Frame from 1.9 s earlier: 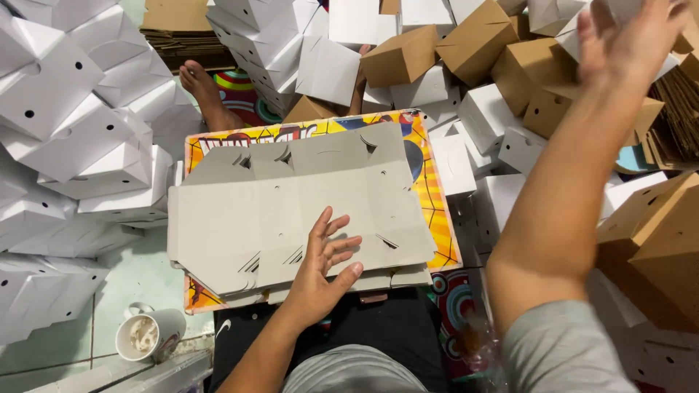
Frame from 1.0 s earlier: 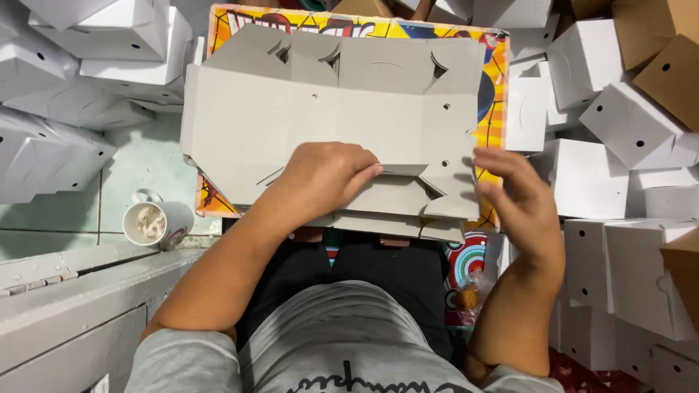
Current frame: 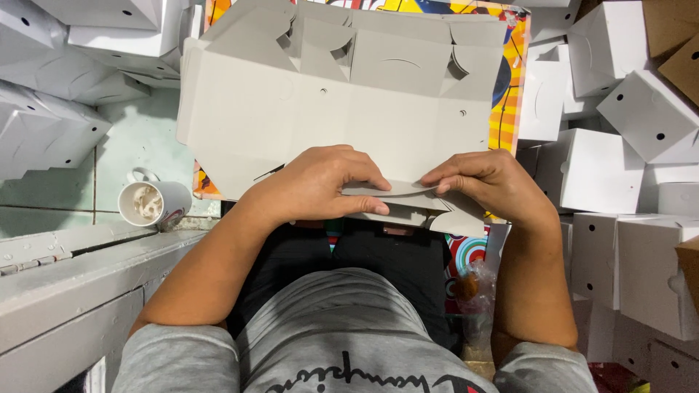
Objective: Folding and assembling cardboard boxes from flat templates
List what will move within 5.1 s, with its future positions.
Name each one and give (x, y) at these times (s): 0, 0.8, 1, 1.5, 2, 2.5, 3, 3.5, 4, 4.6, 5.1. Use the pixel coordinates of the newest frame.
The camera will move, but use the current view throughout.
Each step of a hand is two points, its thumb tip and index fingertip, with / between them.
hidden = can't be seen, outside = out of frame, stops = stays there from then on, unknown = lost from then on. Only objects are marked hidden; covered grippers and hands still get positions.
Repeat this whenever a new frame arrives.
white cardboard box template: (347, 111) (360, 107) (365, 113) (376, 113) (386, 111) (391, 98) (405, 89) (429, 97) (415, 121) (399, 112) (427, 119)
left hand: (387, 208)/(386, 192) (368, 136)/(357, 157) (371, 139)/(341, 169) (403, 151)/(375, 170) (371, 166)/(384, 143) (370, 147)/(389, 123) (401, 129)/(419, 110) (413, 161)/(408, 169) (344, 164)/(327, 141) (218, 55)/(312, 84) (379, 155)/(402, 13)
right hand: (434, 186)/(424, 181) (528, 181)/(522, 180) (520, 159)/(530, 163) (476, 155)/(489, 157) (466, 161)/(483, 147) (471, 155)/(490, 151) (454, 162)/(475, 158) (443, 173)/(457, 161) (590, 198)/(649, 151) (548, 162)/(557, 80) (478, 132)/(512, 64)

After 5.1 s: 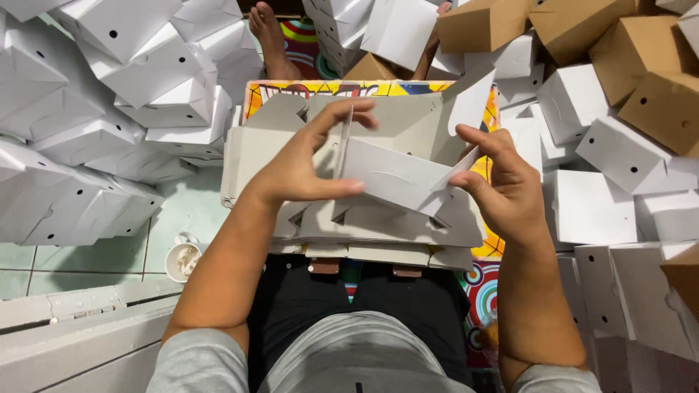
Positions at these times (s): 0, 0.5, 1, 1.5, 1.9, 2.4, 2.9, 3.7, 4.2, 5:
white cardboard box template: (404, 169) (413, 175) (407, 175) (406, 182) (409, 182) (414, 177) (417, 178) (451, 167) (413, 164) (402, 165)
left hand: (367, 197)/(372, 101) (384, 166)/(394, 117) (414, 191)/(412, 122) (361, 177)/(379, 152) (389, 170)/(379, 144) (391, 189)/(404, 144) (395, 171)/(385, 164) (354, 215)/(324, 179) (329, 200)/(383, 165) (346, 195)/(395, 175)
right hand: (448, 176)/(464, 125) (437, 171)/(457, 119) (430, 176)/(415, 143) (402, 237)/(418, 157) (407, 235)/(416, 163) (404, 235)/(415, 176) (405, 220)/(435, 188) (495, 181)/(647, 211) (483, 251)/(567, 202) (446, 208)/(472, 175)

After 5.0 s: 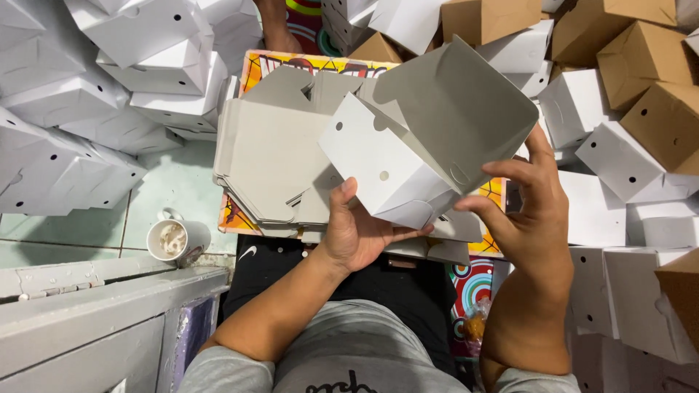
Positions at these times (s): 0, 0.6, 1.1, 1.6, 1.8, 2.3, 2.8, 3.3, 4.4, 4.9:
white cardboard box template: (415, 153) (405, 152) (393, 186) (416, 197) (414, 198) (410, 198) (411, 197) (369, 164) (352, 172) (350, 169)
left hand: (354, 181)/(402, 163) (364, 190)/(403, 164) (377, 230)/(399, 176) (411, 261)/(371, 181) (408, 260)/(364, 181) (406, 264)/(365, 182) (409, 256)/(364, 176) (344, 185)/(300, 123) (324, 213)/(301, 117) (318, 207)/(296, 118)
right hand: (457, 201)/(489, 169) (439, 198)/(473, 175) (428, 255)/(455, 199) (473, 198)/(454, 186) (487, 182)/(447, 187) (464, 201)/(435, 196) (455, 226)/(467, 171) (367, 215)/(409, 133) (364, 223)/(385, 158) (358, 226)/(380, 160)

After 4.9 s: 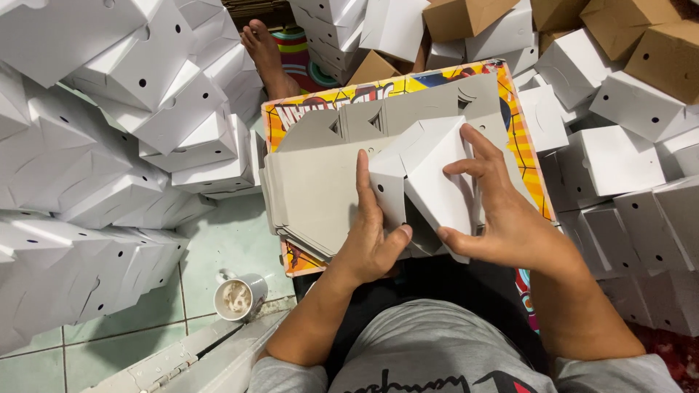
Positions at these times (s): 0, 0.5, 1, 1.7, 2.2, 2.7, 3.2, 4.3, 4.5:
white cardboard box template: (424, 186) (421, 175) (433, 179) (558, 106) (514, 63) outside outside hidden hidden
white cardboard box template: (333, 180) (333, 180) (333, 180) (333, 180) (398, 168) (394, 170) stops
left hand: (405, 229)/(360, 154) (425, 219)/(348, 159) (395, 224)/(357, 154) (427, 244)/(422, 211) (429, 236)/(421, 216) (409, 222)/(418, 198) (414, 222)/(420, 212) (420, 218)/(421, 213) (420, 216)/(420, 211)
right hand: (443, 235)/(449, 170) (423, 214)/(434, 170) (483, 200)/(483, 166) (586, 154)/(555, 142) (547, 87)/(542, 90) outside outside (519, 125)/(529, 106) (510, 168)/(512, 154)

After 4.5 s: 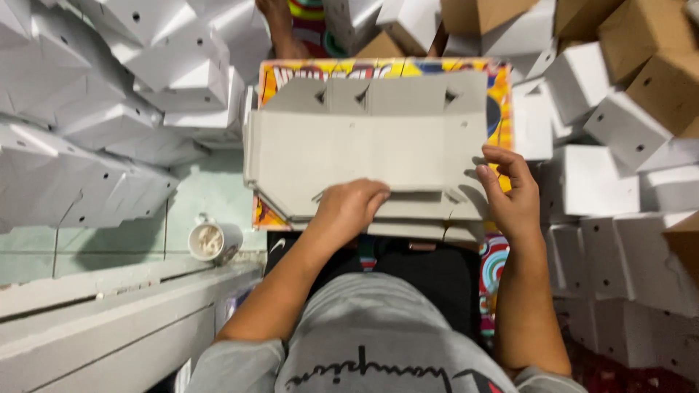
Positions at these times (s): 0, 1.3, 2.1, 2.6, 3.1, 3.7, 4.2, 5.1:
white cardboard box template: (369, 151) (368, 145) (382, 147) (406, 142) (417, 143) stops
left hand: (385, 193)/(388, 190) (387, 191)/(389, 191) (328, 213)/(321, 186) (392, 193)/(388, 192) (412, 189)/(410, 194) (407, 192)/(404, 197) (405, 197)/(411, 177) (402, 207)/(416, 181)
right hand: (481, 165)/(486, 152) (422, 187)/(414, 185) (443, 196)/(451, 186) (446, 193)/(442, 194) (437, 197)/(436, 198) (433, 201)/(434, 201) (428, 200)/(427, 199) (422, 196)/(427, 188)

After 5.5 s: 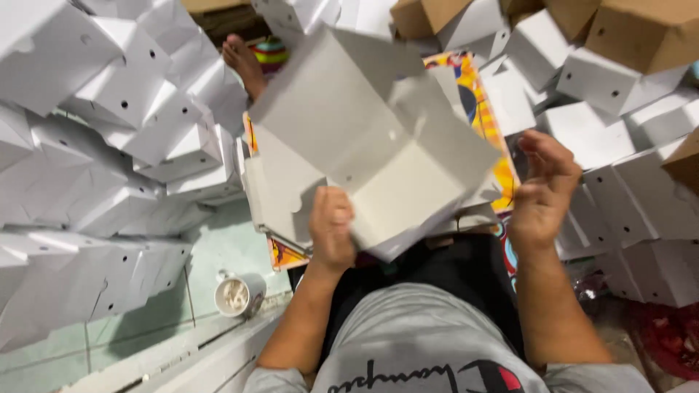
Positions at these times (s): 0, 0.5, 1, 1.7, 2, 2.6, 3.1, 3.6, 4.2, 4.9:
white cardboard box template: (388, 164) (392, 193) (415, 203) (407, 224) (404, 222) (401, 223) (396, 234) (395, 234) (393, 235) (383, 220)
left hand: (338, 223)/(350, 221) (316, 188)/(333, 189) (387, 220)/(367, 159) (375, 224)/(379, 185) (376, 227)/(378, 188) (371, 215)/(350, 215) (379, 224)/(360, 225) (362, 216)/(352, 222) (383, 236)/(370, 219) (305, 219)/(367, 193)
right hand: (519, 186)/(543, 150) (455, 192)/(455, 147) (464, 204)/(459, 154) (428, 217)/(418, 180) (401, 267)/(405, 195) (401, 274)/(408, 205) (393, 278)/(398, 215) (398, 272)/(403, 211) (395, 278)/(400, 221) (374, 268)/(398, 221)

